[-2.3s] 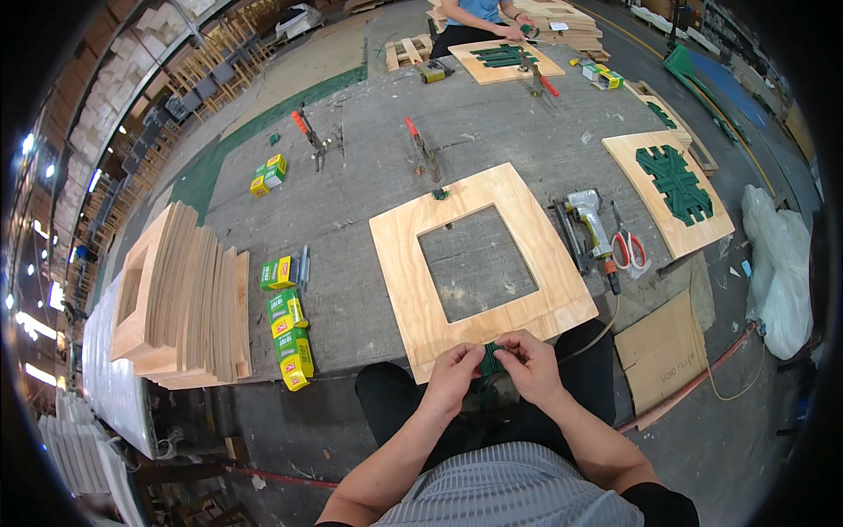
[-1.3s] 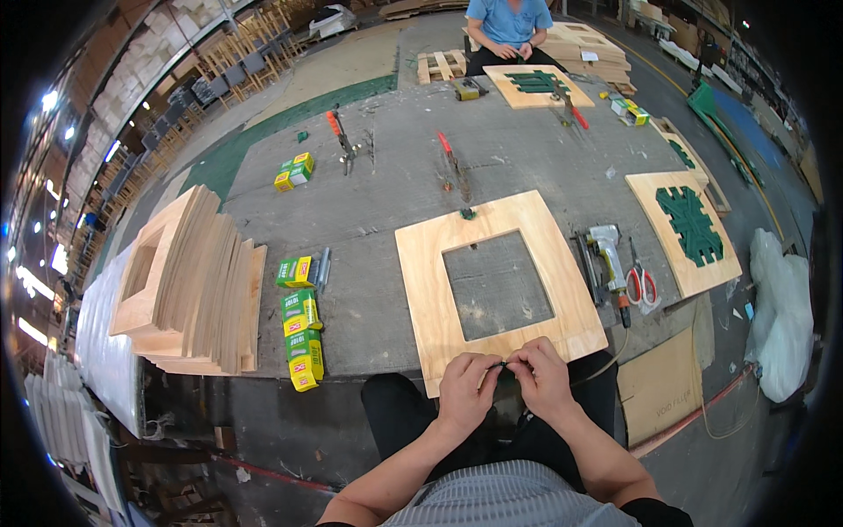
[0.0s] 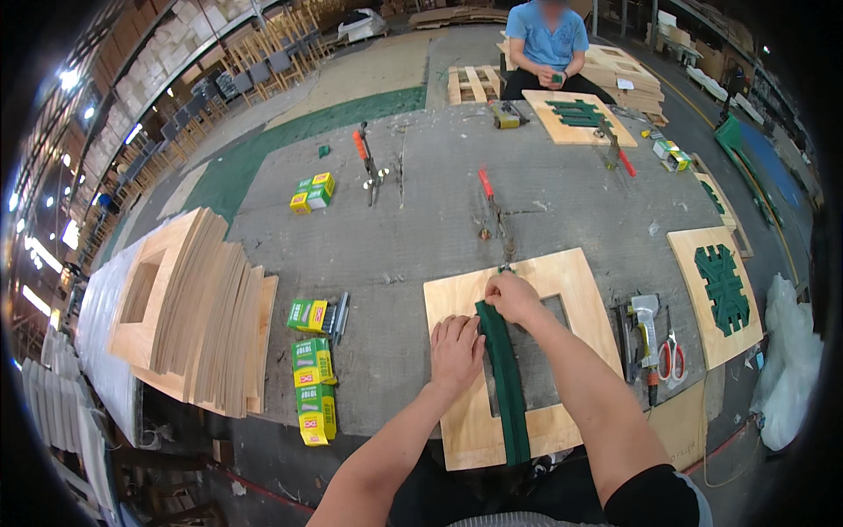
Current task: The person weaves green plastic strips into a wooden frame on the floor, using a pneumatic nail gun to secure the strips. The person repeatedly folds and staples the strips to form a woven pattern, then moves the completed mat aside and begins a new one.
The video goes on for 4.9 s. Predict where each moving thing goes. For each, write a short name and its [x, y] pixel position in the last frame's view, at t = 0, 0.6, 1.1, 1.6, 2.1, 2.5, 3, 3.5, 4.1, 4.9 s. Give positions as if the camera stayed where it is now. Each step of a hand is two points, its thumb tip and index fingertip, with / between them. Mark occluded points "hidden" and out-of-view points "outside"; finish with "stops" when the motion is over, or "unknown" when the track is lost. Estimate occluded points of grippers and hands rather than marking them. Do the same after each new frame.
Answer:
silver pneumatic staple gun: [641, 335] [641, 335] [639, 333] [640, 319] [517, 308] [515, 307] [510, 308] [504, 311] [511, 314] [518, 312]
right hand: [487, 299]/[489, 296] [517, 298]/[520, 285] [634, 335]/[650, 327] [637, 290]/[640, 297] [496, 304]/[502, 298] [495, 304]/[502, 296] [492, 305]/[499, 297] [486, 310]/[493, 303] [491, 313]/[499, 305] [495, 310]/[504, 301]

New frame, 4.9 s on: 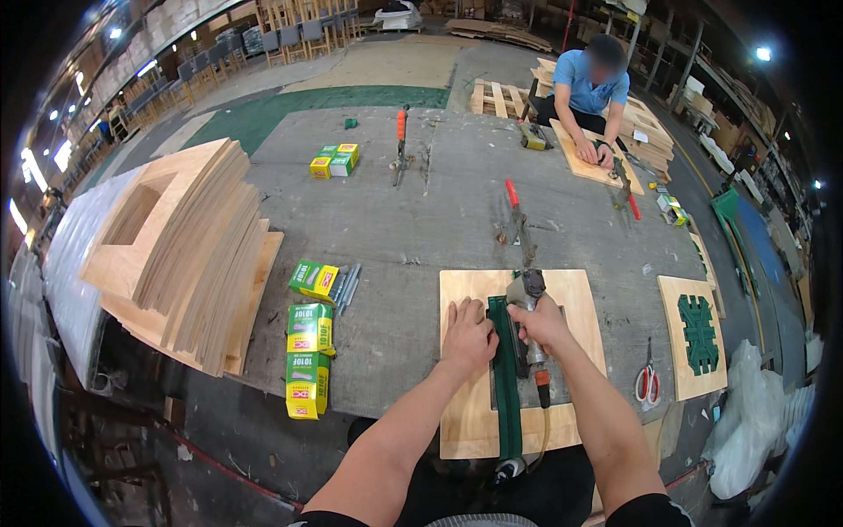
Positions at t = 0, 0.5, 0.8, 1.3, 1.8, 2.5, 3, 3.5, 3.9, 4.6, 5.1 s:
green webbing strip: [507, 377] [496, 371] [496, 371] [483, 370] [493, 385] [491, 361] [486, 361] [487, 359] [488, 361] [487, 360] [479, 364]
silver pneumatic staple gun: [528, 312] [583, 337] [603, 355] stops
left hand: [493, 332]/[489, 325] [483, 322]/[485, 315] [461, 398]/[467, 396] [489, 468]/[479, 447] [518, 485]/[525, 489] [486, 445]/[518, 415] [481, 450]/[515, 430] [476, 450]/[512, 436] [478, 450]/[511, 438] [479, 473]/[512, 459] [499, 461]/[497, 442]
right hand: [507, 306]/[514, 301] [581, 311]/[579, 316] [603, 331]/[599, 340] [617, 388]/[628, 380] [524, 421]/[506, 423] [504, 431]/[492, 444] [498, 453]/[487, 466] [495, 462]/[485, 475] [495, 466]/[487, 479] [484, 459]/[483, 464] [483, 458]/[481, 446]

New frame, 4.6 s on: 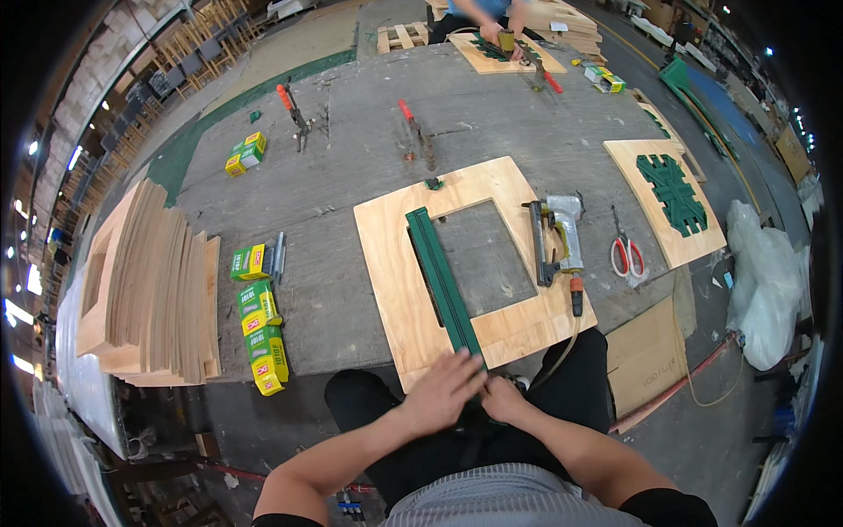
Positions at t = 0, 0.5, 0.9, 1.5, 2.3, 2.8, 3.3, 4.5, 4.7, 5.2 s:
green webbing strip: [444, 283] [441, 288] [439, 290] [445, 288] [458, 283] [464, 286] [457, 274] [434, 274] [438, 265] [441, 264]
silver pneumatic staple gun: [561, 235] [561, 235] [561, 235] [558, 234] [508, 355] [503, 365] [481, 373] [520, 359] [505, 355] [497, 360]
left hand: [461, 402]/[487, 378] [483, 384]/[478, 364] [479, 370]/[477, 342] [439, 340]/[463, 331] [435, 331]/[456, 320] [437, 332]/[454, 324] [436, 332]/[453, 324] [433, 291]/[447, 301] [441, 284]/[453, 290] [447, 286]/[458, 292]
right hand: [471, 387]/[475, 392] [472, 386]/[468, 374] [473, 382]/[477, 374] [551, 227]/[558, 230] [490, 354]/[492, 350] [479, 363]/[486, 358] [467, 371]/[476, 368] [497, 352]/[501, 342] [484, 350]/[491, 343] [478, 356]/[486, 352]

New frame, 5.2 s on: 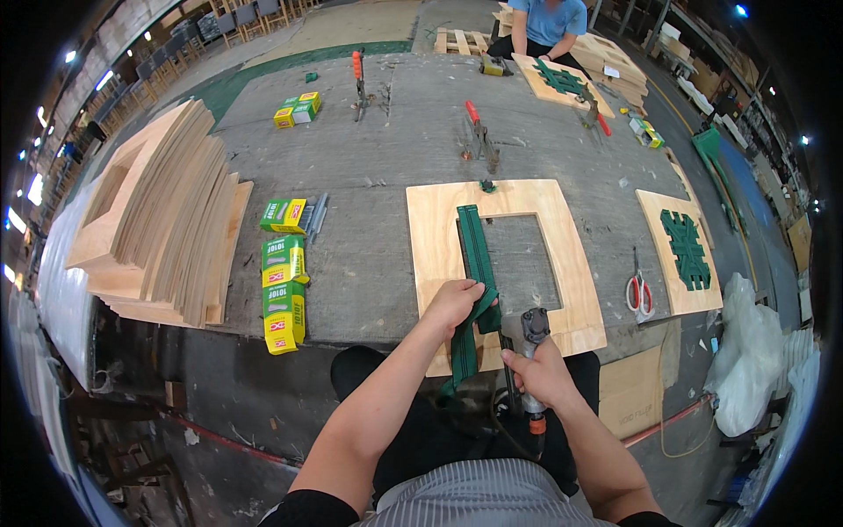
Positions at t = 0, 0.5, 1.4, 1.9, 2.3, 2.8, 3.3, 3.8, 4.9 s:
silver pneumatic staple gun: [528, 358] [514, 361] [594, 270] [590, 260] stops
red and white scissors: [639, 287] [639, 287] [639, 287] [632, 280] [635, 275] [596, 331] [522, 334] [511, 331] [622, 294]
left hand: [483, 284]/[490, 293] [482, 282]/[489, 290] [487, 316]/[478, 324] [484, 316]/[473, 321] [487, 356]/[490, 344] [481, 348]/[481, 338] [462, 292]/[468, 304] [464, 295]/[469, 307] [445, 353]/[447, 351]
right hand: [504, 355]/[510, 353] [492, 357]/[498, 352] [588, 249]/[590, 267] [627, 294]/[641, 281] [629, 286]/[642, 265] [581, 339]/[591, 308] [525, 346]/[529, 323] [514, 341]/[512, 321] [572, 271]/[581, 269]

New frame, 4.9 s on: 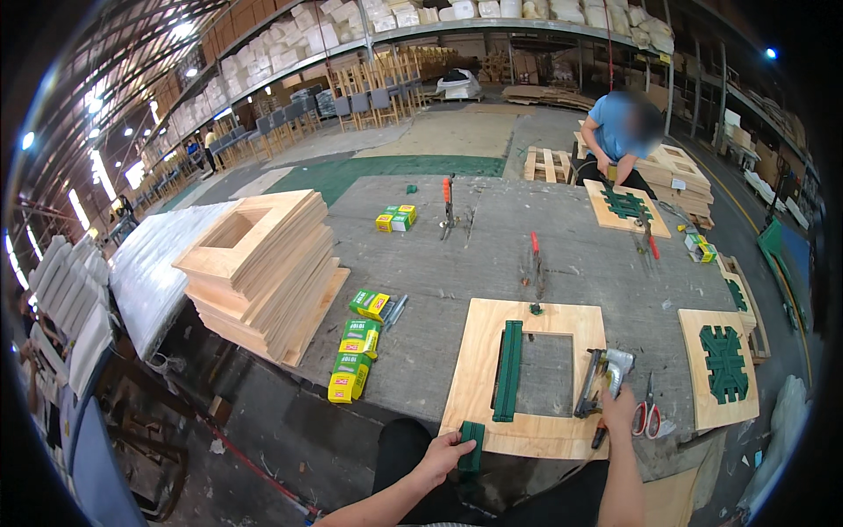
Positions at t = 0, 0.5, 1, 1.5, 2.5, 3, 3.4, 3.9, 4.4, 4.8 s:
green webbing strip: [470, 447] [490, 444] [533, 415] [545, 445] [539, 463] [559, 452] [566, 419] [557, 401] stops
left hand: [475, 440]/[477, 439] [491, 433]/[501, 425] [543, 370]/[553, 363] [541, 446]/[540, 441] [546, 452]/[545, 454] [558, 446]/[558, 439] [549, 424]/[552, 403] [542, 437]/[547, 418] [559, 353]/[560, 333] [565, 356]/[564, 335]
right hand: [606, 389]/[616, 387] [590, 408]/[591, 400] [524, 478]/[524, 465] [555, 452]/[557, 450] [558, 460]/[561, 452] [569, 450]/[573, 444] [582, 376]/[582, 375] [565, 330]/[566, 331] stops

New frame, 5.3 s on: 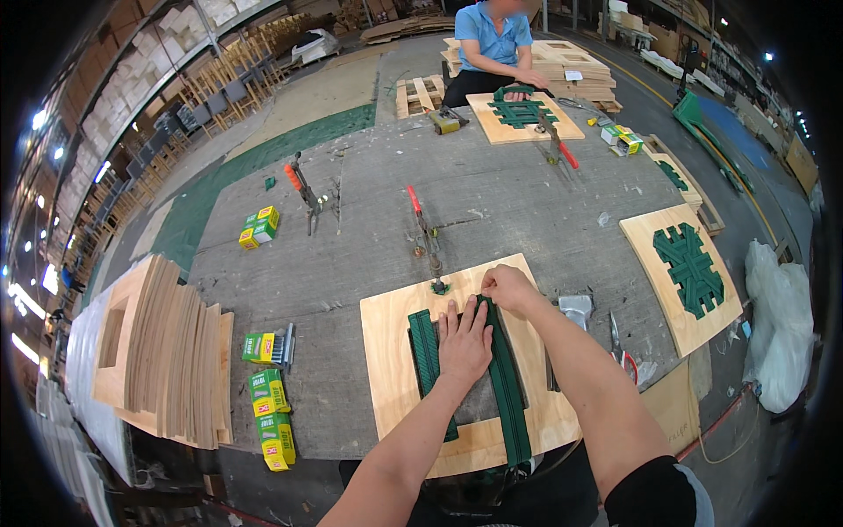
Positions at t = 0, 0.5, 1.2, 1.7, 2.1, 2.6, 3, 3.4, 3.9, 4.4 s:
silver pneumatic staple gun: [573, 314] [573, 314] [573, 332] [519, 302] [513, 301] [528, 299] [514, 300] [511, 301] [499, 305] [499, 308]
right hand: [483, 291]/[485, 287] [536, 275]/[532, 275] [570, 323]/[577, 322] [501, 298]/[509, 290] [495, 302]/[502, 289] [507, 293]/[511, 288] [496, 298]/[501, 290] [495, 302]/[500, 291] [484, 306]/[489, 294] [484, 309]/[490, 295]

